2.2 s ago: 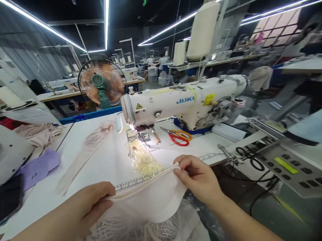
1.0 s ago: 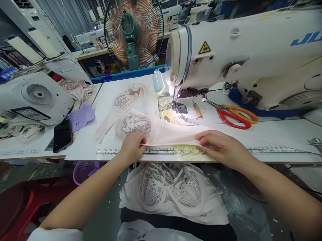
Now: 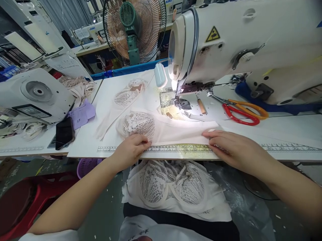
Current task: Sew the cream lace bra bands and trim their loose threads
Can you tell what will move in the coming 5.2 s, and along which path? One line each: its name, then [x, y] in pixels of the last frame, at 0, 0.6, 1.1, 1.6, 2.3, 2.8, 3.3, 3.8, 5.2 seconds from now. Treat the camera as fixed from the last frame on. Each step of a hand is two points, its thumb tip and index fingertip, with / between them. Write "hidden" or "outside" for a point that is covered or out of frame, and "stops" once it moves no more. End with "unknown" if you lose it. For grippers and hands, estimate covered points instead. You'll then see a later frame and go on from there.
cream lace bra half with band: [157, 130] [155, 127] [160, 127] [157, 127] [157, 128] [155, 129] [155, 124] [154, 124] [157, 128]
left hand: [145, 147]/[152, 146] [139, 147]/[151, 146] [139, 147]/[151, 145] [139, 148]/[151, 145] [141, 149]/[150, 146] [141, 150]/[148, 146] [144, 138]/[146, 142] [144, 138]/[146, 141] [139, 149]/[151, 145]
right hand: [211, 146]/[208, 148] [206, 139]/[204, 142] [209, 136]/[208, 138] [207, 134]/[206, 137] [202, 138]/[195, 143] [196, 138]/[193, 140] [190, 130]/[189, 135] [191, 137]/[188, 140] [206, 141]/[195, 140]

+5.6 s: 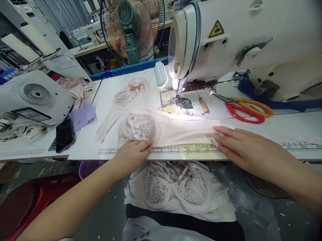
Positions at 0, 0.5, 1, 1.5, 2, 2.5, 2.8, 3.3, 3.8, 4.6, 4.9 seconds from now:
left hand: [141, 151]/[152, 146] [138, 153]/[151, 147] [133, 150]/[149, 145] [134, 150]/[149, 146] [132, 150]/[149, 147] [132, 154]/[150, 148] [136, 158]/[150, 148] [139, 159]/[151, 150] [136, 156]/[152, 149] [131, 159]/[149, 148] [130, 155]/[148, 147]
right hand: [220, 145]/[209, 138] [214, 150]/[202, 144] [217, 136]/[209, 137] [213, 138]/[211, 140] [229, 132]/[222, 133] [211, 154]/[202, 141] [195, 159]/[190, 146] [194, 164]/[191, 139] [200, 164]/[208, 132] [195, 169]/[199, 142] [185, 163]/[195, 138]

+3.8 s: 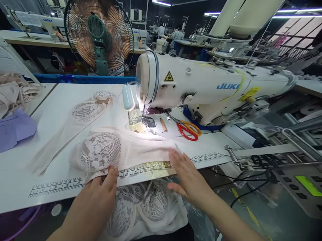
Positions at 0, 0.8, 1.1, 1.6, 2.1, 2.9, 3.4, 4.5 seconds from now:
cream lace bra half with band: [122, 150] [120, 148] [120, 149] [125, 149] [124, 150] [120, 147] [122, 146] [112, 149]
left hand: [96, 190]/[117, 175] [89, 193]/[114, 173] [89, 187]/[113, 171] [98, 189]/[117, 171] [99, 187]/[116, 171] [88, 181]/[113, 168] [90, 180]/[113, 167] [80, 180]/[87, 174]
right hand: [163, 185]/[167, 154] [159, 191]/[161, 161] [150, 186]/[158, 157] [155, 186]/[160, 159] [154, 186]/[159, 160] [153, 183]/[163, 156] [154, 194]/[158, 162] [125, 164]/[118, 163]

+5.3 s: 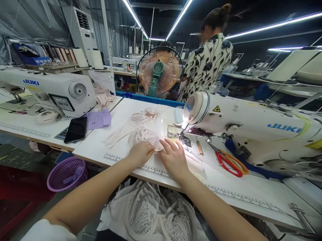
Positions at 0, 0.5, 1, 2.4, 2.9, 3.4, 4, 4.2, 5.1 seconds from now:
cream lace bra half with band: [153, 141] [161, 155] [179, 204] [181, 195] [180, 194] [184, 188] [185, 184] [191, 186] [169, 186]
red and orange handled scissors: [227, 159] [227, 159] [227, 159] [227, 159] [227, 159] [227, 159] [227, 159] [227, 159] [224, 183]
left hand: [153, 151]/[155, 152] [160, 155]/[161, 154] [172, 165]/[164, 167] [173, 170]/[167, 171] [178, 170]/[174, 173] [172, 170]/[176, 169] [166, 166]/[174, 166] [168, 165]/[176, 166] [170, 173]/[170, 176]
right hand: [161, 152]/[160, 156] [169, 157]/[167, 161] [181, 169]/[178, 170] [201, 194]/[201, 203] [192, 196]/[192, 202] [199, 198]/[195, 199] [203, 193]/[198, 193] [215, 174]/[211, 174] unknown

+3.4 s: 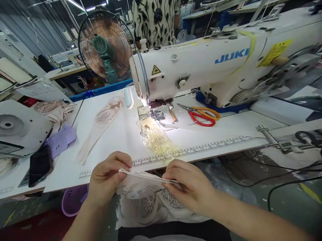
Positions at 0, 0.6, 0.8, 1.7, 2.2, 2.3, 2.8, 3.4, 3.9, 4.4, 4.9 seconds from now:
cream lace bra half with band: [146, 183] [146, 179] [150, 180] [136, 186] [144, 188] [145, 190] [148, 190] [146, 189] [134, 183] [126, 194] [128, 196]
red and orange handled scissors: [201, 114] [201, 114] [201, 114] [197, 147] [194, 183] [194, 186] [196, 186] [194, 182] [188, 116] [192, 117] [192, 117]
left hand: [126, 174]/[128, 172] [124, 169]/[127, 168] [125, 168]/[128, 167] [134, 171]/[136, 173] [142, 178]/[143, 182] [143, 179]/[146, 184] [144, 182]/[146, 188] [144, 182]/[142, 186] [112, 175]/[117, 176] [101, 189]/[105, 187] [103, 187]/[106, 180]
right hand: [167, 181]/[164, 184] [168, 175]/[165, 177] [179, 145]/[178, 146] unknown

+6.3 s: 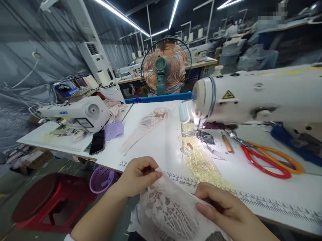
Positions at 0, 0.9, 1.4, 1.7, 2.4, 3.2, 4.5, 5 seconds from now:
cream lace bra half with band: [171, 208] [179, 204] [168, 199] [165, 184] [162, 170] [170, 176] [170, 185] [170, 193]
left hand: [162, 173]/[156, 175] [166, 187]/[172, 185] [147, 175]/[146, 161] [135, 155]/[130, 142] [145, 139]/[140, 131] [168, 158]/[167, 159] [159, 169]/[158, 173] [155, 179]/[153, 184]
right hand: [196, 201]/[198, 210] [195, 200]/[197, 206] [200, 206]/[193, 205] [215, 201]/[204, 195] [220, 176]/[217, 170] [227, 175]/[223, 178] [230, 197]/[222, 189] [237, 209]/[236, 209]

